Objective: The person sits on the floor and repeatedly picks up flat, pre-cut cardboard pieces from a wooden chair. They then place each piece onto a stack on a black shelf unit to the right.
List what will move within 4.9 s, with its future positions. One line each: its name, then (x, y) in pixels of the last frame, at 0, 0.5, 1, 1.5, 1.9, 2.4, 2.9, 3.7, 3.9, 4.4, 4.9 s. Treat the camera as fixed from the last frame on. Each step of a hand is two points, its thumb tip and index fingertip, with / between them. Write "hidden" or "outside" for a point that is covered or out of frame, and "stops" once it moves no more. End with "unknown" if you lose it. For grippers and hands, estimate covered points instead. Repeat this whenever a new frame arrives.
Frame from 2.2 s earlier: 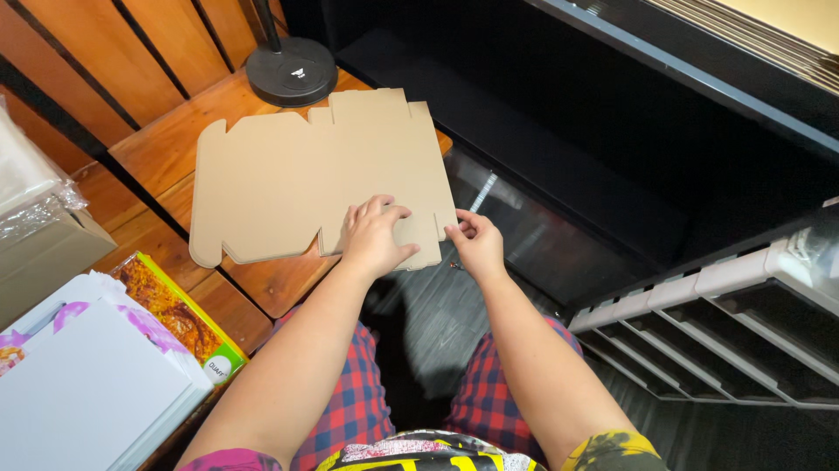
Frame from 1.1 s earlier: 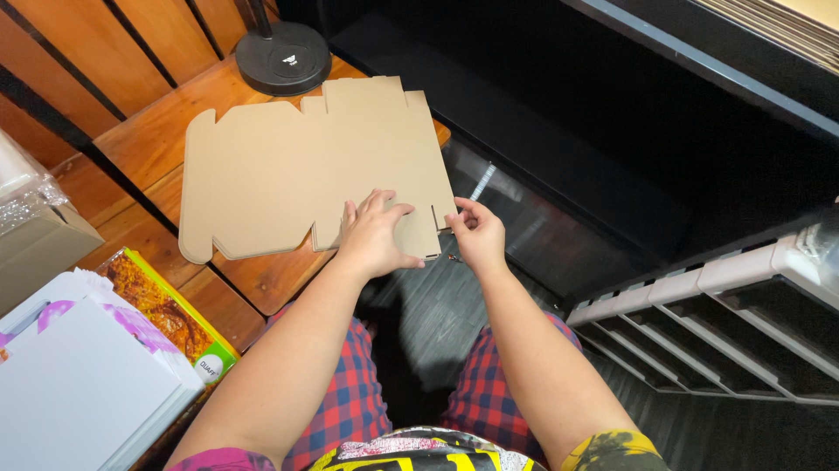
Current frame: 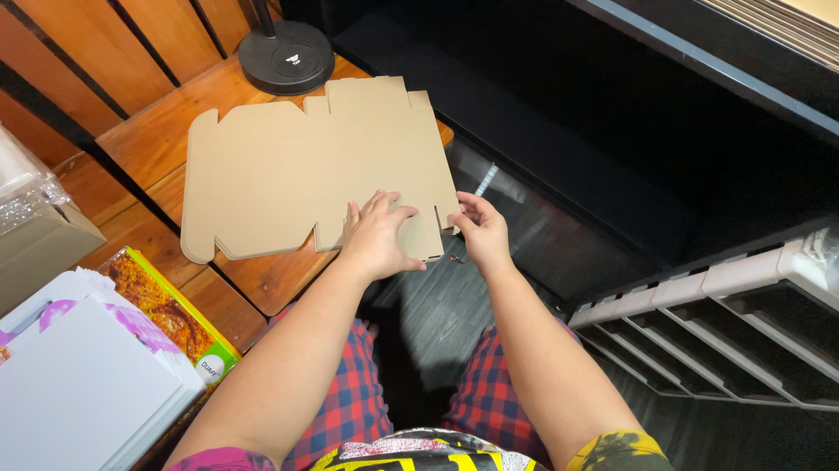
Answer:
flat die-cut brown cardboard box blank: (321, 171) (324, 168) (315, 164) (339, 164) (348, 161) (372, 180) (350, 163) (333, 171) (335, 173) (313, 133) outside
left hand: (425, 271)/(416, 214) (434, 237)/(416, 182) (348, 208)/(350, 165) (321, 211)/(319, 184) (311, 200)/(278, 184) (292, 176)/(288, 178) (286, 164)/(273, 170) (271, 219)/(242, 192) (273, 225)/(255, 195) (230, 216)/(201, 182) (377, 33)/outside
right hand: (452, 215)/(458, 192) (438, 187)/(447, 164) (388, 177)/(385, 167) (384, 186)/(383, 188) (398, 197)/(400, 189) (433, 207)/(429, 185) (517, 163)/(450, 173) (412, 205)/(435, 189) (415, 214)/(424, 188) (433, 202)/(436, 152) (762, 108)/(779, 12)

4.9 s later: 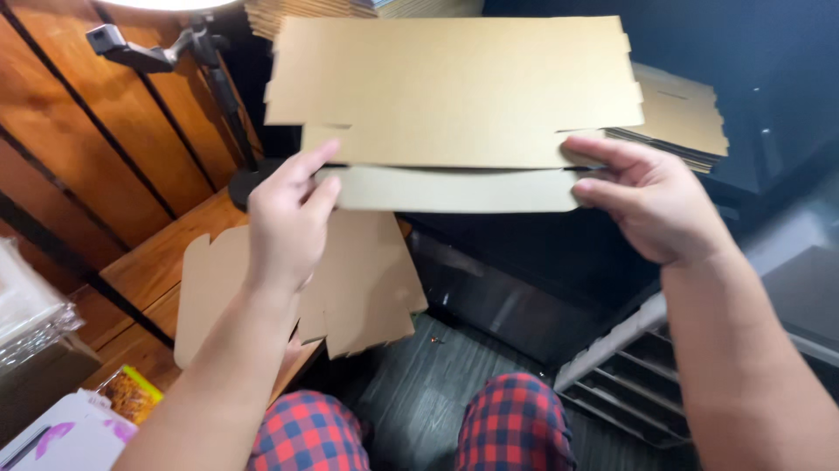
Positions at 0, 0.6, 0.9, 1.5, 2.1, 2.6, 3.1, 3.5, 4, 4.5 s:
flat die-cut brown cardboard box blank: (452, 107) (610, 51) (613, 43) (597, 76) (599, 74) (599, 76) (601, 76) (602, 74) (592, 126) (592, 126)
left hand: (331, 180)/(334, 144) (479, 71)/(489, 38) (491, 63)/(497, 36) (492, 75)/(496, 54) (485, 82)/(487, 70) (485, 83)/(486, 73) (486, 84)/(489, 76) (472, 74)/(466, 64) (415, 219)/(407, 206) (388, 302)/(380, 288)
right hand: (575, 193)/(568, 141) (691, 130)/(690, 92) (673, 122)/(682, 88) (663, 127)/(673, 104) (668, 129)/(680, 112) (669, 131)/(678, 112) (665, 135)/(680, 113) (687, 109)/(721, 76) (528, 192)/(535, 176) (439, 289)/(440, 282)

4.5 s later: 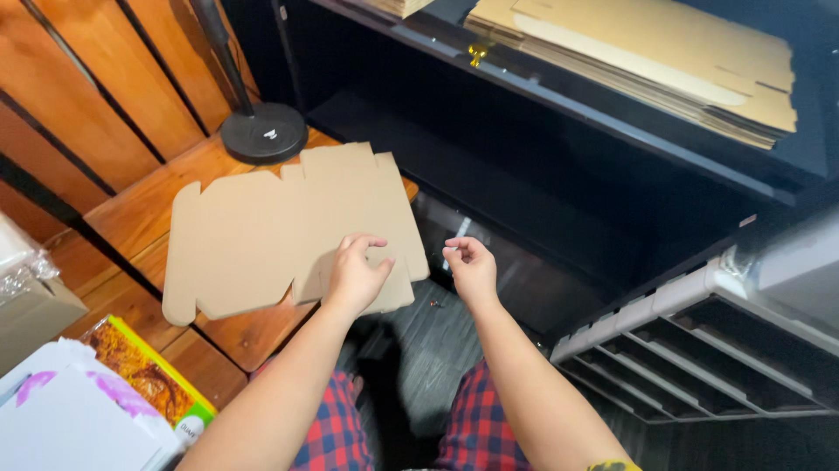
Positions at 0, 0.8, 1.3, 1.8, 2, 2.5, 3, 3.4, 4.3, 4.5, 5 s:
flat die-cut brown cardboard box blank: (296, 235) (288, 236) (289, 233) (285, 234) (279, 234) (225, 239) (205, 225) (248, 219) (316, 204) (317, 208) (307, 221)
left hand: (390, 262)/(384, 245) (405, 304)/(390, 258) (405, 307)/(389, 258) (405, 316)/(387, 252) (409, 309)/(387, 243) (375, 267)/(372, 218) (350, 257)/(351, 220) (323, 247)/(309, 222) (325, 242)/(305, 233) (312, 246)/(293, 236) (267, 252)/(248, 249)
right hand: (446, 251)/(447, 244) (418, 271)/(427, 251) (418, 269)/(427, 248) (419, 263)/(426, 242) (419, 252)/(423, 232) (396, 216)/(391, 206) (359, 234)/(345, 240) (376, 218)/(358, 229) (367, 226)/(381, 217) (393, 224)/(405, 220) (426, 233)/(438, 235)

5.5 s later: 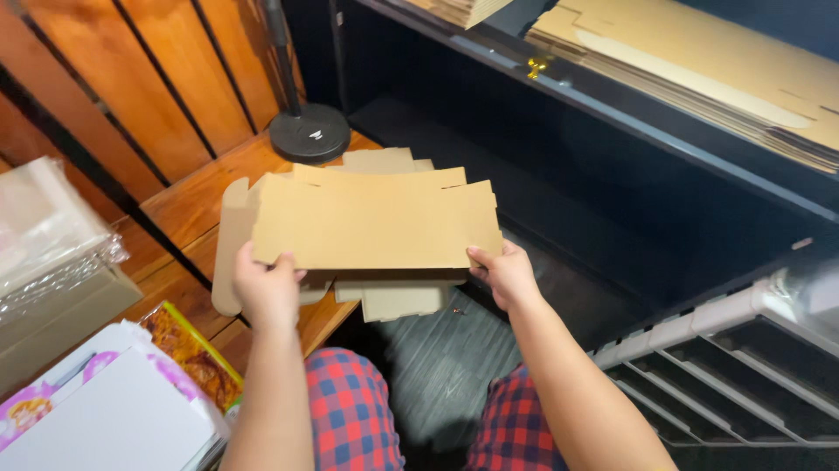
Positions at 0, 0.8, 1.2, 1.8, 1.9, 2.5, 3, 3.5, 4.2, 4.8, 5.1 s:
flat die-cut brown cardboard box blank: (376, 220) (644, 25) outside (739, 18) (733, 24) (727, 44) (717, 51) (709, 51) (698, 83) stops
left hand: (287, 253)/(257, 240) (458, 81)/(432, 24) outside (589, 12)/outside (585, 18)/outside (579, 32)/(573, 3) (578, 35)/(572, 18) (571, 38)/(556, 18) (464, 151)/(440, 130) (397, 259)/(389, 244) (407, 271)/(401, 254)
right hand: (466, 248)/(479, 240) (792, 138)/(816, 110) outside outside outside (838, 111)/outside (831, 122)/(829, 119) (826, 124)/(834, 119) (768, 143)/(806, 122) (482, 247)/(482, 240) (472, 259)/(473, 257)

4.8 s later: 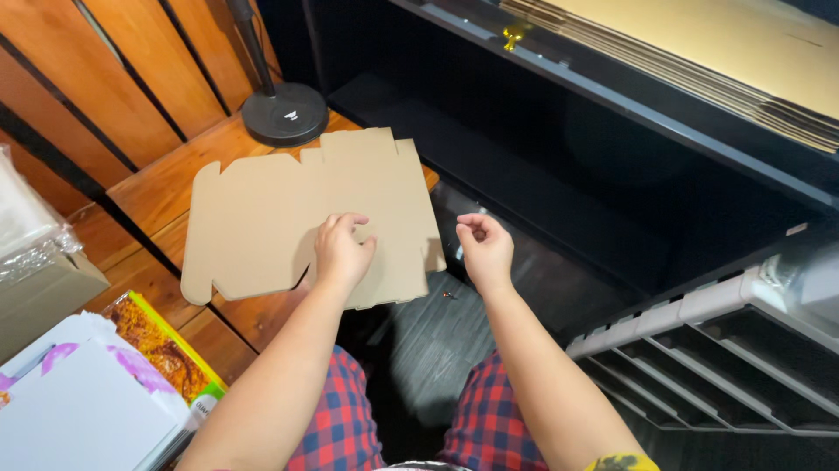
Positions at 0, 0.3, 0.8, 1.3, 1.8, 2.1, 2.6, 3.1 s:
flat die-cut brown cardboard box blank: (312, 222) (312, 222) (312, 222) (312, 222) (301, 218) (300, 217) (301, 218) (287, 216)
left hand: (372, 240)/(364, 224) (383, 251)/(377, 234) (389, 253)/(376, 227) (388, 254)/(376, 228) (389, 254)/(377, 228) (389, 253)/(377, 228) (388, 254)/(376, 228) (395, 241)/(384, 223)
right hand: (460, 228)/(460, 220) (453, 240)/(455, 237) (431, 248)/(444, 236) (431, 249)/(439, 233) (433, 247)/(440, 233) (435, 245)/(438, 232) (437, 244)/(439, 231) (428, 238)/(436, 214)

